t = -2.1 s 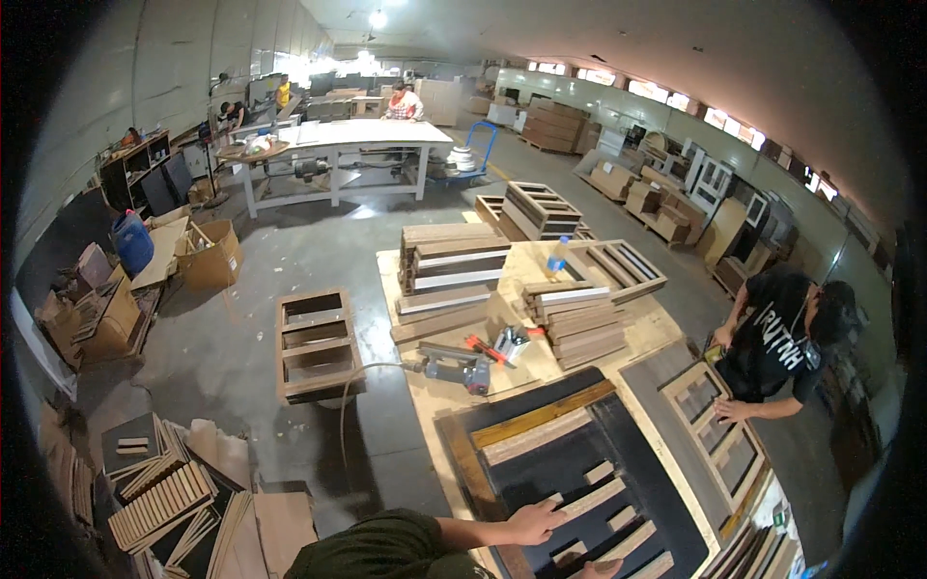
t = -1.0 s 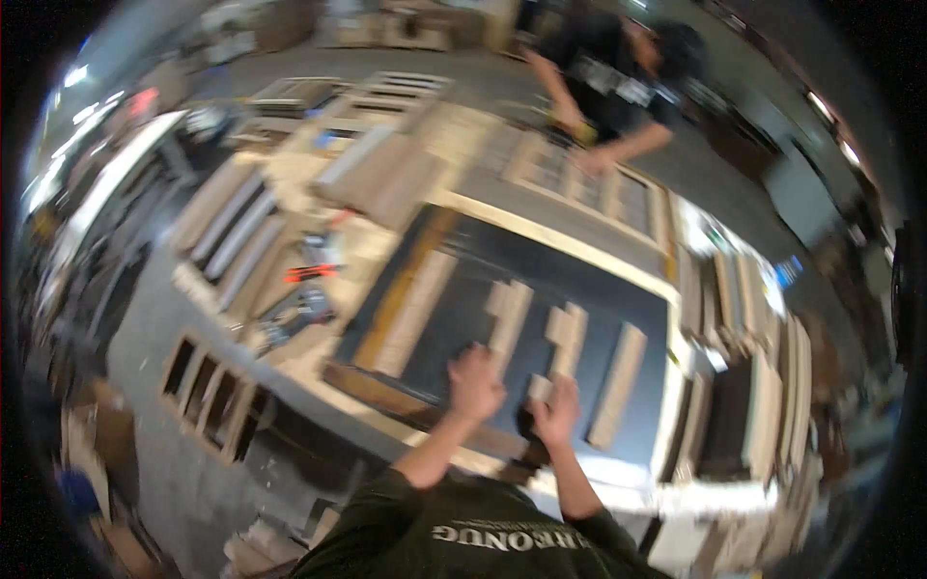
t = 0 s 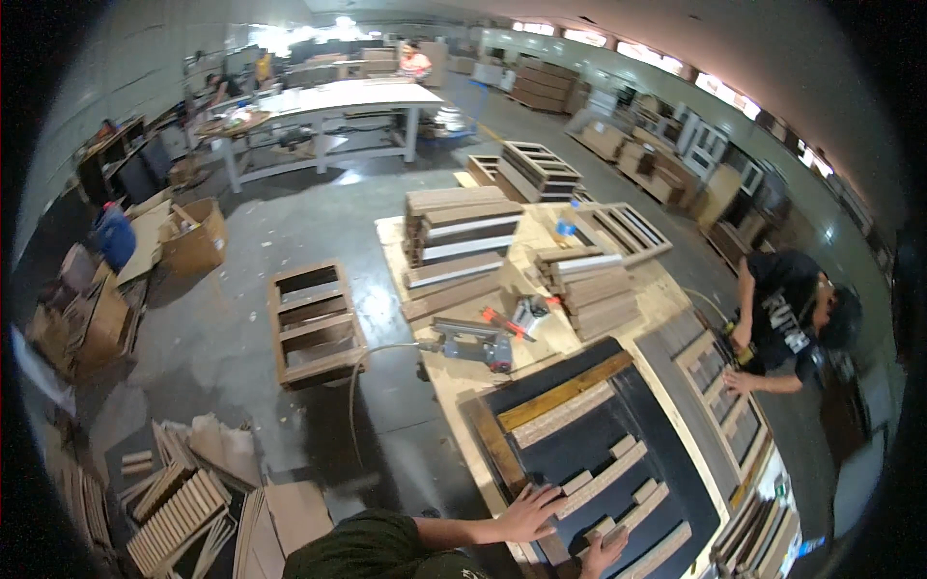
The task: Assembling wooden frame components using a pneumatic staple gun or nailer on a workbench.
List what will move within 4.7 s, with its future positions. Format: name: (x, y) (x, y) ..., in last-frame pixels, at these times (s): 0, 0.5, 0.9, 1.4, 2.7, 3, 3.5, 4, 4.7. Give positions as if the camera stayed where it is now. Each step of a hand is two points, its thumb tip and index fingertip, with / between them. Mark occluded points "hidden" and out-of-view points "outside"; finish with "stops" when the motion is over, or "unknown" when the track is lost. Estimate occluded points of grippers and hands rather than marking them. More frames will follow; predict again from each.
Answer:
left hand: (553, 523)/(562, 494) (438, 565)/(432, 552) outside outside outside outside outside outside outside
right hand: (597, 535)/(624, 529) outside outside unknown

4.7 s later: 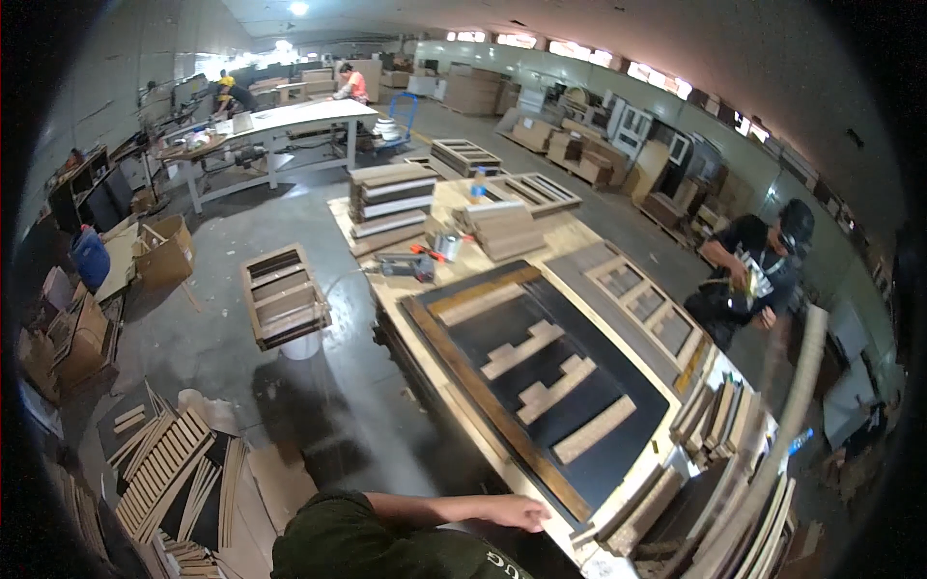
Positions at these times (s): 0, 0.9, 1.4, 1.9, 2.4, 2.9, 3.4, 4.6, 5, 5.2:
long thin particleboard strip: (782, 441) (545, 291) (584, 325) (578, 344) (586, 335) stops
long thin particleboard strip: (776, 446) (300, 294) (363, 288) (461, 329) (475, 402) (492, 405) (492, 395) (495, 400) (490, 394) (489, 394)
left hand: (540, 529)/(546, 521) (314, 322)/(316, 318) (363, 328)/(362, 329) (432, 365)/(419, 356) (461, 398)/(474, 396) (460, 377)/(467, 368) (460, 364)/(468, 354) (460, 366)/(465, 358) (463, 354)/(465, 345) (491, 322)/(496, 311)
right hand: outside (535, 394)/(543, 383) (596, 361)/(611, 356) (600, 367)/(606, 358) (501, 428)/(512, 414) (516, 449)/(532, 437) (516, 437)/(531, 424) (522, 435)/(537, 431) (518, 435)/(530, 431) (496, 412)/(511, 401)

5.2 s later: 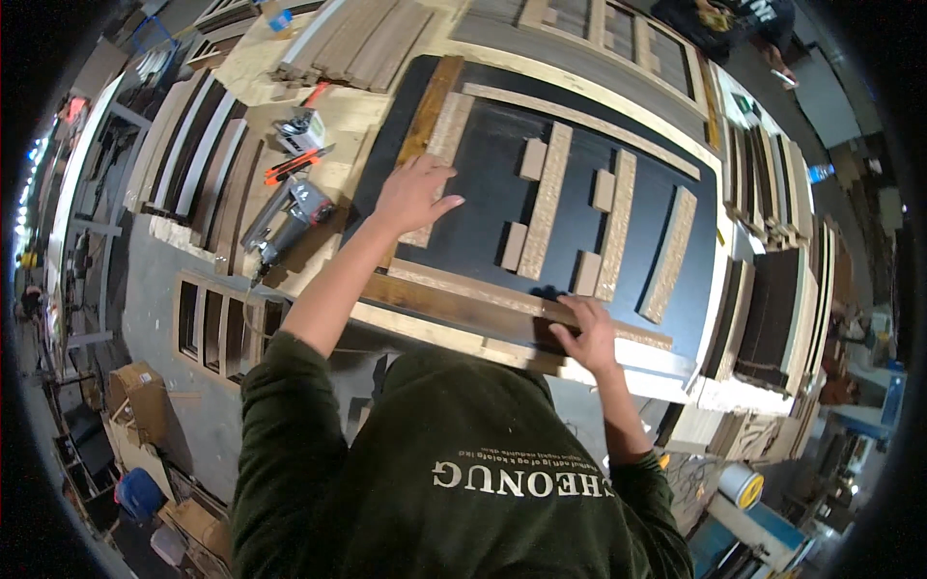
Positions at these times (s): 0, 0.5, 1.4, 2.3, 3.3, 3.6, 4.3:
grey pneumatic staple gun: (288, 216) (288, 216) (288, 216) (297, 208) (368, 273) (371, 270) (360, 264)
left hand: (458, 201)/(451, 173) (445, 213)/(456, 175) (462, 185)/(463, 154) (306, 227)/(289, 197) (355, 296)/(364, 255) (357, 283)/(366, 253) (349, 281)/(353, 248)
right hand: (556, 326)/(565, 300) (461, 296)/(463, 272) (428, 288)/(433, 244) (433, 297)/(433, 229) (428, 291)/(429, 233) stops

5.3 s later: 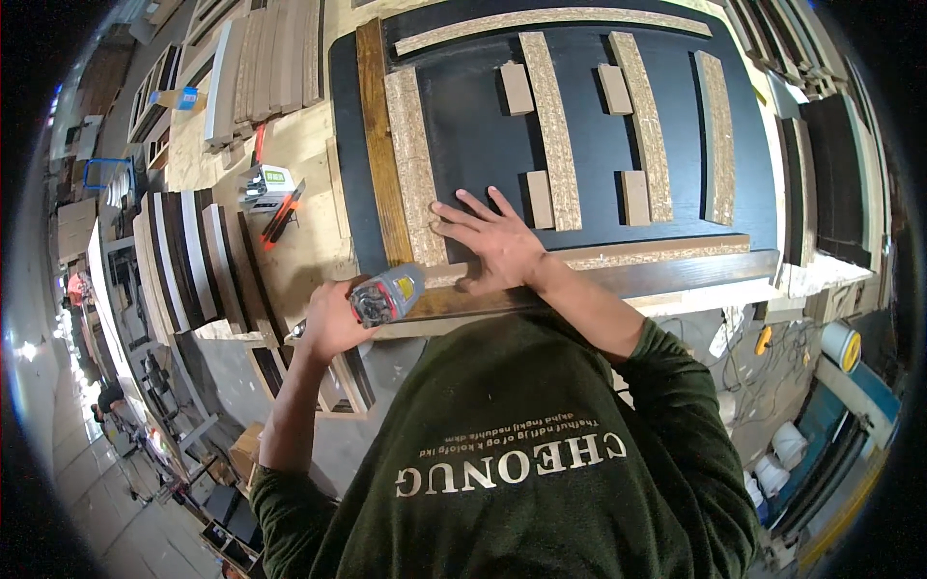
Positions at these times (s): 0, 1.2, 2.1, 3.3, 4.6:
grey pneumatic staple gun: (382, 297) (393, 340) (513, 278) (544, 268) (523, 268)
long thin particleboard strip: (587, 256) (596, 252) (616, 256) stops
particleboard slat with two blocks: (553, 129) (553, 138) (557, 148) (551, 142) (549, 144)
left hand: (378, 324)/(351, 287) (399, 362)/(368, 328) (507, 305)/(491, 263) (532, 290)/(517, 255) (519, 294)/(498, 261)
right hand: (469, 281)/(442, 225) (553, 240)/(555, 169) (584, 268)/(569, 207) (578, 270)/(564, 216) (580, 270)/(563, 215)

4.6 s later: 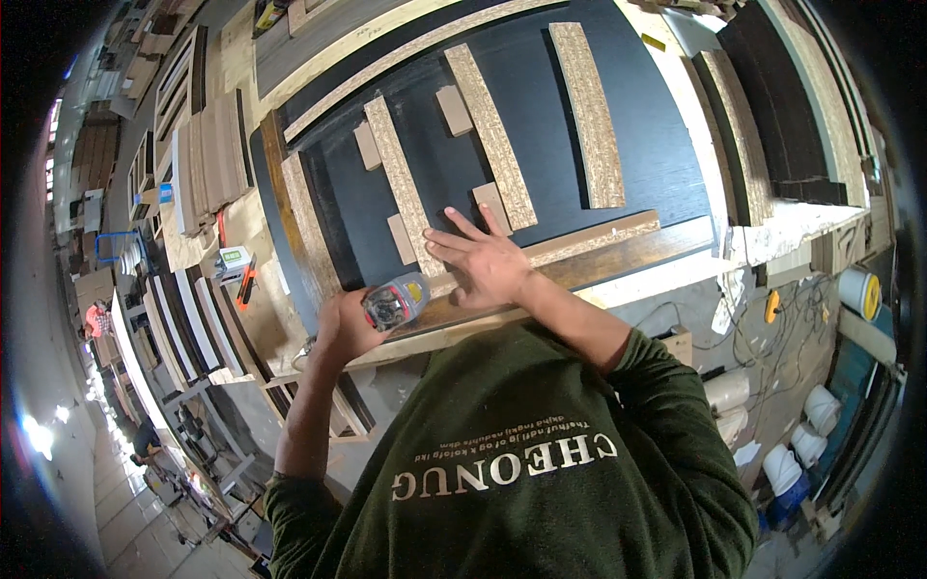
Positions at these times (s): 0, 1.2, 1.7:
grey pneumatic staple gun: (392, 303) (439, 356) (490, 301)
left hand: (397, 324)/(380, 298) (451, 375)/(434, 349) (490, 327)/(468, 289)
right hand: (463, 291)/(434, 244) (538, 271)/(523, 205) (555, 260)/(523, 205)

